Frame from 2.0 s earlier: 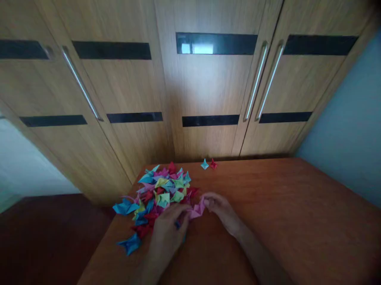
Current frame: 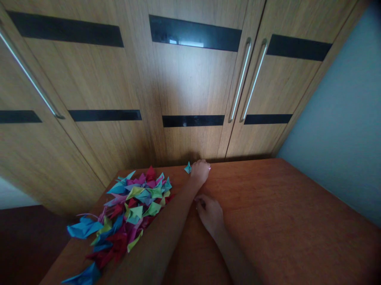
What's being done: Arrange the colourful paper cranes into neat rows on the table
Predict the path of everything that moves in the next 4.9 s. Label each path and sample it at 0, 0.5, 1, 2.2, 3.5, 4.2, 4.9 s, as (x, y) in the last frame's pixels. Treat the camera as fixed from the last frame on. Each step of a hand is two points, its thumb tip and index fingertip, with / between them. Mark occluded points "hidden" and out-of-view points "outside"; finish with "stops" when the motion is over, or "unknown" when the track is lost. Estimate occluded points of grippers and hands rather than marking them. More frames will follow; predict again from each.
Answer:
blue paper crane: (86, 276) (86, 276) (86, 276) outside (106, 259) (184, 208) (192, 209)
left hand: (210, 168)/(209, 169) (210, 168)/(210, 169) (186, 176)/(187, 173) outside/(107, 261) outside/(97, 261) (177, 218)/(183, 207) (185, 217)/(192, 213)
right hand: (201, 203)/(194, 201) (200, 203)/(194, 201) (199, 203)/(194, 204) (185, 221)/(180, 219) (184, 219)/(179, 218) (191, 204)/(190, 205) (198, 199)/(193, 200)

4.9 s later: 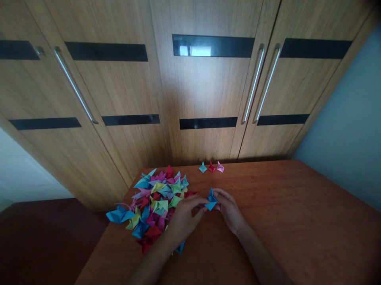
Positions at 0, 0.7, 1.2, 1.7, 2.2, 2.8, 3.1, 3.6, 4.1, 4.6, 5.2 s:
blue paper crane: (211, 202) (225, 165) (231, 168) (230, 166) stops
yellow paper crane: (168, 235) (168, 235) (168, 235) (168, 235) (168, 235) (168, 235) (167, 233) (191, 202) (219, 196) (238, 163) (237, 165)
left hand: (206, 209)/(212, 205) (224, 168)/(227, 169) (229, 168)/(231, 170) (229, 167)/(231, 167) (197, 184)/(199, 178) (170, 260)/(174, 248) (165, 256)/(171, 248) (181, 211)/(186, 205) (209, 198)/(216, 197) (197, 210)/(205, 207) (197, 213)/(206, 210)
right hand: (216, 194)/(211, 195) (212, 199)/(205, 198) (212, 201)/(208, 203) (211, 201)/(206, 202) (209, 203)/(204, 204) (206, 209)/(202, 211) (206, 208)/(202, 212) (209, 205)/(205, 198) (225, 194)/(222, 189) (242, 166)/(243, 168) (239, 168)/(241, 170)

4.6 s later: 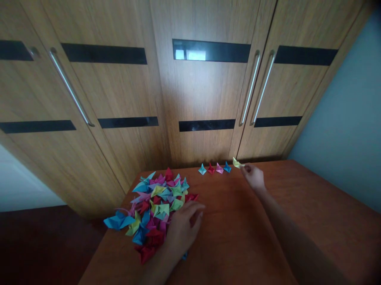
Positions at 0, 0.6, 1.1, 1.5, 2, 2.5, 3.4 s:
light green paper crane: (161, 211) (161, 211) (161, 211) (161, 211) (165, 209) (176, 198) (238, 165)
left hand: (200, 213)/(207, 209) (200, 215)/(209, 212) (196, 211)/(204, 207) (159, 206)/(163, 196) (163, 210)/(166, 203) (173, 197)/(175, 191) (189, 213)/(193, 208)
right hand: (241, 167)/(242, 169) (238, 170)/(240, 171) (240, 170)/(244, 171) (228, 185)/(229, 187) (228, 185)/(228, 187) (217, 191)/(215, 189) (244, 169)/(245, 172)

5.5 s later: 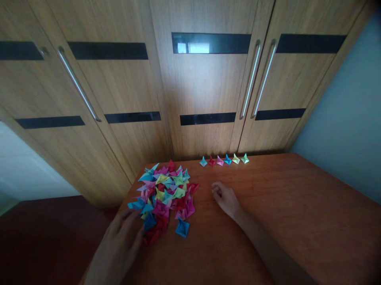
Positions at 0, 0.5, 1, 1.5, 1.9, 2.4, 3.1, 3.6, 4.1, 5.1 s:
red paper crane: (152, 235) (157, 235) (164, 209) (203, 186) (206, 192) (253, 154) (252, 159) stops
right hand: (215, 191)/(212, 187) (216, 192)/(212, 189) (215, 191)/(212, 190) (215, 190)/(213, 187) (213, 193)/(211, 194) (255, 159)/(257, 160) (254, 162)/(258, 163) (257, 163)/(261, 164) (237, 178)/(237, 180) (226, 187)/(226, 189)

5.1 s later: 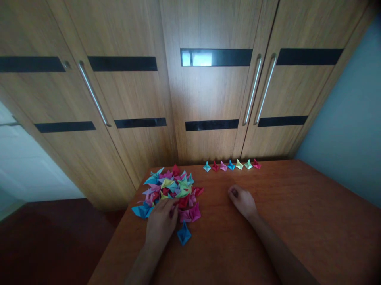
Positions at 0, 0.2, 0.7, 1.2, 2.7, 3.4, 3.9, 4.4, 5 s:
red paper crane: (183, 203) (182, 200) (200, 190) (211, 197) (264, 165) stops
left hand: (176, 206)/(179, 201) (175, 204)/(177, 198) (193, 192)/(197, 188) (203, 197)/(208, 194) (204, 203)/(210, 199) (196, 196)/(201, 190) (181, 225)/(185, 219) (186, 242)/(190, 235) (176, 236)/(179, 228)
right hand: (231, 192)/(230, 194) (231, 192)/(230, 194) (231, 192)/(230, 193) (220, 199)/(217, 199) (266, 167)/(270, 169) (266, 173)/(268, 174) (229, 192)/(228, 193) stops

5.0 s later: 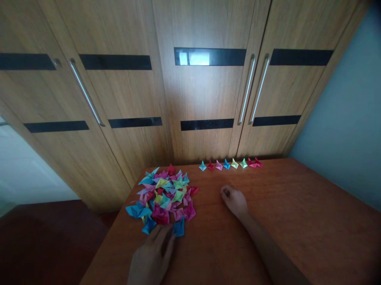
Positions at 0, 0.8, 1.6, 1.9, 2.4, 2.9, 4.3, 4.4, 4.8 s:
red paper crane: (162, 226) (162, 226) (177, 203) (201, 194) (213, 194) (211, 197) (259, 168) stops
left hand: (169, 236)/(173, 227) (161, 234)/(163, 232) (167, 211)/(170, 203) (194, 198)/(198, 194) (206, 196)/(210, 195) (203, 198)/(209, 197) (207, 205)/(213, 204) stops
right hand: (225, 193)/(222, 194) (224, 192)/(222, 194) (224, 193)/(222, 194) (224, 193)/(221, 194) (221, 195)/(218, 194) (218, 196)/(216, 197) (262, 172)/(266, 173) (262, 172)/(266, 173) (260, 175)/(263, 178)

